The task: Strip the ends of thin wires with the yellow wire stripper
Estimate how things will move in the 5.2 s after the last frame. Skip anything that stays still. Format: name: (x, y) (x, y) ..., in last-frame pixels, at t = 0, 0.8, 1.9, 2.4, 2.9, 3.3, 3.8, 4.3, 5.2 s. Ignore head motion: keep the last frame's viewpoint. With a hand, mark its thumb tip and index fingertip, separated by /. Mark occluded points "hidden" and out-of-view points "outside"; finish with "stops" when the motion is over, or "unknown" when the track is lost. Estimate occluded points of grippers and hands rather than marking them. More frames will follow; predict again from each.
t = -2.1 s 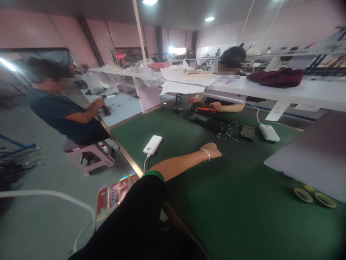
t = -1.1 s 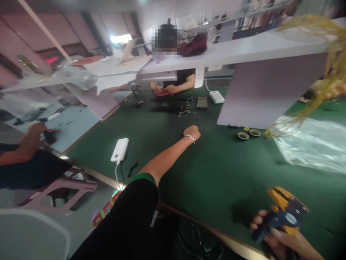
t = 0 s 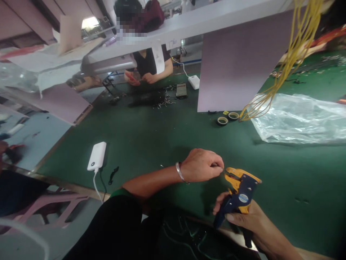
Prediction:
yellow and navy wire stripper: (242, 194) (244, 195) (246, 194) (246, 195) (245, 193) (253, 192) (251, 191) (247, 186) hidden
left hand: (218, 169)/(222, 172) (220, 173)/(222, 174) (219, 181)/(219, 185) (219, 182)/(220, 186) (223, 186)/(218, 188) (220, 179)/(219, 184) (223, 177)/(218, 182) (226, 183)/(219, 185) (232, 191)/(227, 188)
right hand: (227, 214)/(219, 200) (229, 216)/(223, 207) (228, 211)/(222, 203) (224, 208)/(219, 201) (223, 205)/(220, 198) (227, 204)/(224, 193) (223, 198)/(221, 188) (222, 192)/(218, 184) unknown

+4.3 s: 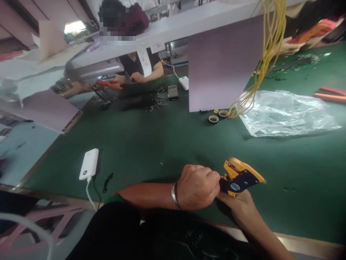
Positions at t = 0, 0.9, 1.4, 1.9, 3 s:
yellow and navy wire stripper: (240, 181) hidden hidden hidden (247, 181)
left hand: (219, 181)/(213, 183) (225, 187)/(221, 185) (227, 191)/(223, 189) (223, 186)/(222, 185) (224, 182)/(218, 183)

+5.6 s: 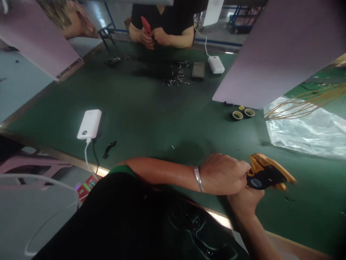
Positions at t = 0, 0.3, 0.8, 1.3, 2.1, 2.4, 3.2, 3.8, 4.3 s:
yellow and navy wire stripper: hidden (266, 176) (266, 185) (259, 186) (256, 184) (256, 184) (255, 184) stops
thin black wire: hidden hidden (245, 157) (242, 160) (240, 160) stops
left hand: (244, 177)/(239, 177) (240, 171)/(239, 173) (241, 158)/(247, 159) (240, 163)/(242, 163) (237, 163)/(239, 164) (238, 163)/(240, 164) (236, 163)/(238, 165) stops

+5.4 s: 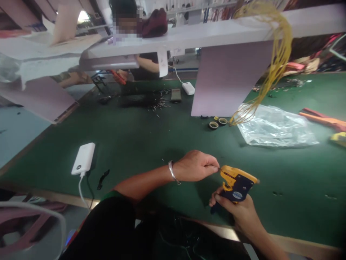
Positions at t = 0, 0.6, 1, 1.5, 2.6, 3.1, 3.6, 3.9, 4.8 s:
yellow and navy wire stripper: (238, 188) (254, 201) (250, 198) (235, 205) (234, 205) (237, 200) (231, 189) (229, 189) (224, 184)
thin black wire: (218, 169) (227, 179) (222, 171) (208, 182) (198, 184) (198, 181) (187, 181) stops
left hand: (216, 171)/(218, 173) (223, 181)/(223, 184) (222, 175)/(212, 176) (218, 169)/(203, 176) (212, 170)/(199, 177) (211, 168)/(196, 172) (209, 161)/(195, 168) (209, 162)/(193, 168) (206, 159)/(192, 164)
right hand: (216, 195)/(217, 197) (233, 211)/(232, 214) (230, 207)/(230, 210) (218, 217)/(218, 223) (214, 216)/(217, 220) (222, 216)/(228, 226) (213, 202)/(222, 215) (214, 205)/(222, 216) (211, 200)/(215, 206)

